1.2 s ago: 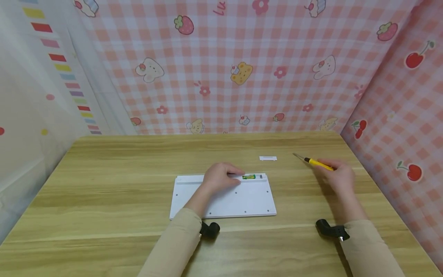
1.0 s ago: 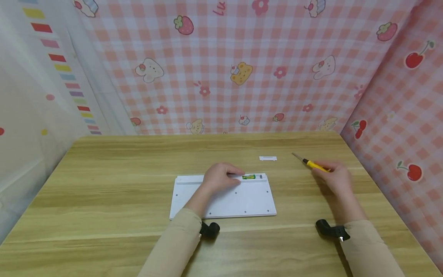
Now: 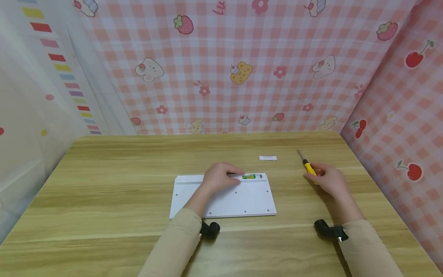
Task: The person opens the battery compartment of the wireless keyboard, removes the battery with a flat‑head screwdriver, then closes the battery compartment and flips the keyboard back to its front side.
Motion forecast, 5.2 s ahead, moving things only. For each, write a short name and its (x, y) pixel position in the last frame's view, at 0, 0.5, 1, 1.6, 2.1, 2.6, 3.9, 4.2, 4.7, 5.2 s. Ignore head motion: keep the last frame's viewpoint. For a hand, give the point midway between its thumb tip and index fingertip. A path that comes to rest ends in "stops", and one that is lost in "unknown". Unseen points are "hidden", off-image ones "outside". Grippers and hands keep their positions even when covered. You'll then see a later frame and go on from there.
green and yellow battery: (249, 177) (249, 177) (249, 177) (249, 177) (249, 177) (248, 177) (237, 159) stops
left hand: (240, 175) (240, 176) (238, 175) (218, 173) (213, 176) (213, 177) unknown
right hand: (303, 167) (306, 165) (282, 165) (251, 172) (247, 174) (247, 174) (236, 158) (235, 159) (234, 160) (241, 153)

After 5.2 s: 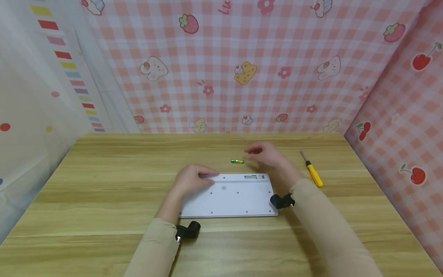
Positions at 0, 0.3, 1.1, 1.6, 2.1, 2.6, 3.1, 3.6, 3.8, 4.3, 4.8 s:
small white battery cover: (272, 159) (272, 159) (270, 159) (270, 159) (270, 160) (255, 174) (253, 176) stops
right hand: (244, 153) (257, 151) (265, 156) (267, 157) (267, 157) (254, 169) (252, 172) (252, 173) (251, 173) (252, 176) (255, 176)

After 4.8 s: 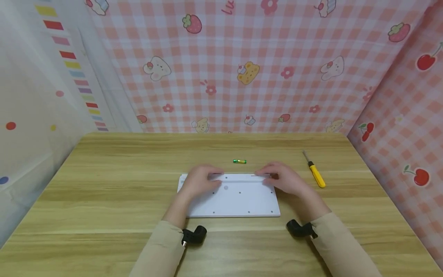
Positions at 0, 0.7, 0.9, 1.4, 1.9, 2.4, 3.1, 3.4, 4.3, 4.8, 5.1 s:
white wireless keyboard: (227, 195) (227, 195) (227, 195) (227, 195) (228, 191) (235, 182) (229, 168) (232, 167) (238, 159) (237, 159) (236, 165)
left hand: (222, 175) (261, 183) (271, 191) (273, 198) (277, 193) (279, 176) (254, 142) (245, 138) (215, 131) (200, 141) (193, 152)
right hand: (257, 176) (277, 174) (283, 176) (285, 178) (289, 172) (284, 167) (258, 171) (256, 172) (260, 173) (271, 168) (276, 164)

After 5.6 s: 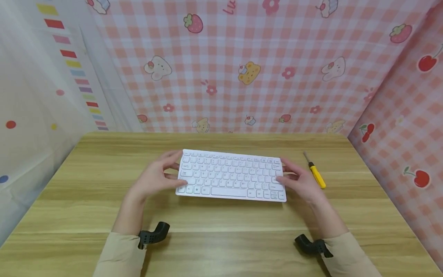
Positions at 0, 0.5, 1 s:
white wireless keyboard: (232, 176) (226, 184) (224, 188)
left hand: (187, 166) (182, 176) (181, 180)
right hand: (275, 166) (267, 173) (265, 176)

